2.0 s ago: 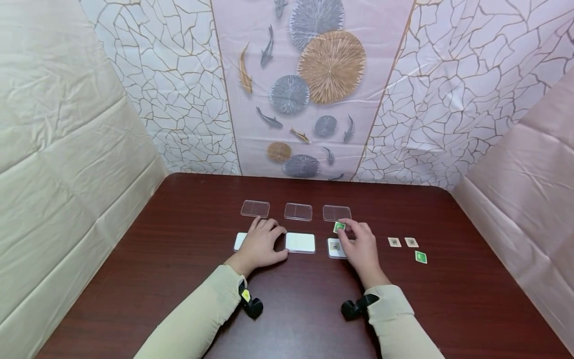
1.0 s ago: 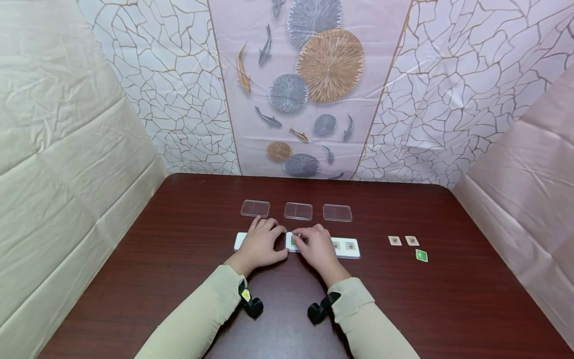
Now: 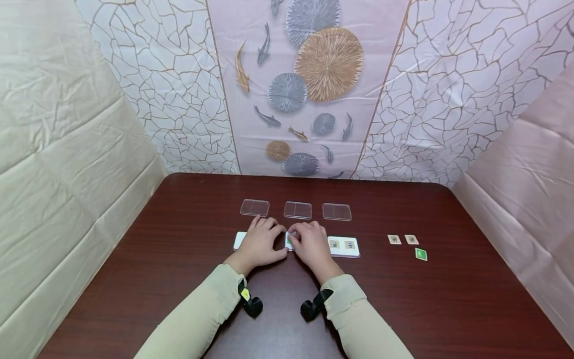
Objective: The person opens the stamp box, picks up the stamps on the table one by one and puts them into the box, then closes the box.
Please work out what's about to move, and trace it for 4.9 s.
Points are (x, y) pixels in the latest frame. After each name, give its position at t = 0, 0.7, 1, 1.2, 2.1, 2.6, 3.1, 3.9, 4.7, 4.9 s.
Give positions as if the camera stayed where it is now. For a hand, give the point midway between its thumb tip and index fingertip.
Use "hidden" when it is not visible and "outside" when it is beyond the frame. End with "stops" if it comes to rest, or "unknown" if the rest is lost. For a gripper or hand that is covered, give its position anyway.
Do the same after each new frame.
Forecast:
green stamp: (422, 254) (422, 254) (422, 254) (422, 254) (421, 251) (421, 250) (417, 245) (365, 229) (323, 230) (313, 232)
right hand: (295, 233) (317, 231) (356, 229) (376, 231) (424, 249) (423, 250) (425, 239) (375, 224) (332, 227) (322, 230)

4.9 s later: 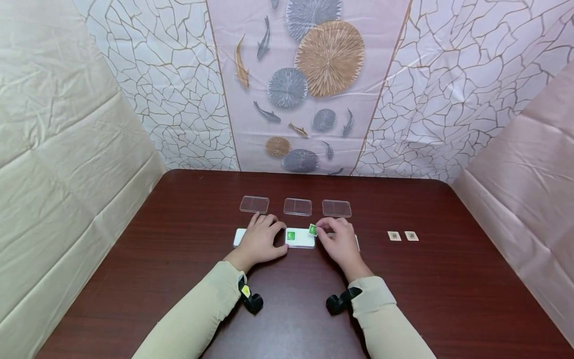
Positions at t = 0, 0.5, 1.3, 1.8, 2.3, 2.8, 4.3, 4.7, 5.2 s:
beige stamp: (394, 235) (394, 235) (394, 235) (394, 235) (394, 235) (394, 235) (391, 232) (378, 224) (323, 223)
left hand: (292, 236) (292, 235) (292, 236) (281, 233) (260, 233) (255, 235) stops
right hand: (322, 227) (311, 232) (313, 232) (332, 228) (377, 227) (404, 233) (397, 231) (383, 220) (329, 219)

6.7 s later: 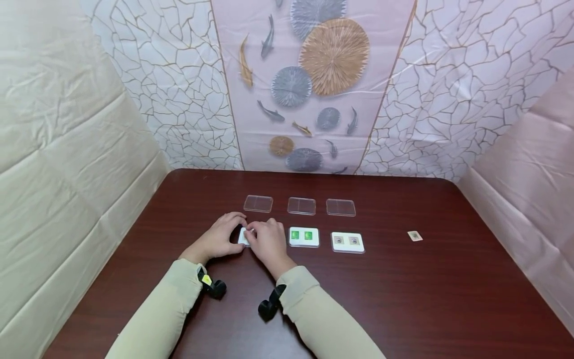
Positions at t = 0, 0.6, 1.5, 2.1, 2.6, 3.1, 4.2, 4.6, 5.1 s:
beige stamp: (414, 236) (414, 236) (414, 236) (414, 236) (414, 236) hidden (413, 234) (415, 234) (407, 223)
right hand: (253, 229) (253, 230) (253, 230) (260, 225) (338, 214) (395, 220) (416, 233) (422, 231) (417, 219)

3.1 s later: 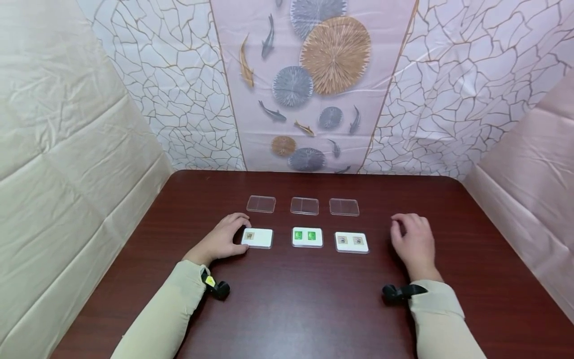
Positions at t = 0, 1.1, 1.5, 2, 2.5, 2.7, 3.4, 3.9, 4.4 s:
beige stamp: hidden (417, 234) (419, 234) (412, 223) (363, 215) (343, 215) (282, 225) (265, 235) (262, 236)
right hand: (398, 219) (420, 232) (427, 231) (421, 219) (373, 212) (352, 213) (291, 222) (272, 231) (268, 232)

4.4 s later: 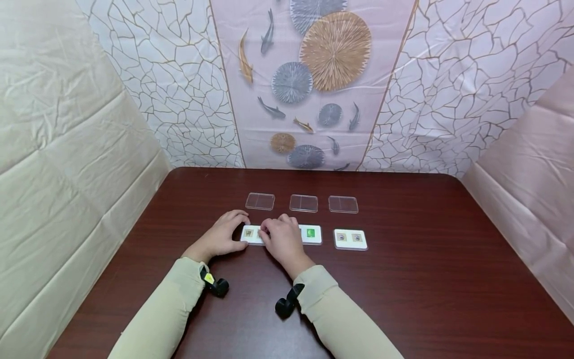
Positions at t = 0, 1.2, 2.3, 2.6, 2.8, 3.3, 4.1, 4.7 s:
clear plastic lid: (260, 201) (260, 201) (259, 208) (259, 211) (259, 216) (256, 230) (254, 235) (254, 235)
right hand: (267, 229) (274, 200) (268, 208) (270, 213) (270, 217) (269, 229) (267, 235) (267, 237)

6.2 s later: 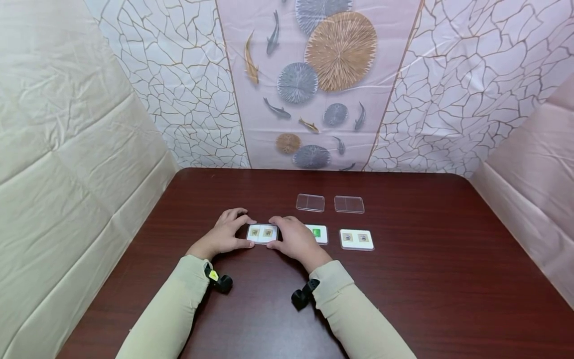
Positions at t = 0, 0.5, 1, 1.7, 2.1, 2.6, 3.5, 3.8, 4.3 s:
clear plastic lid: (310, 202) (310, 202) (310, 202) (310, 206) (310, 212) (311, 224) (310, 234) stops
left hand: (261, 233) (266, 229) (291, 232) (302, 233) stops
right hand: (274, 232) (295, 210) (319, 201) (319, 206) (321, 214) (321, 223) (319, 233) (320, 236) (320, 238)

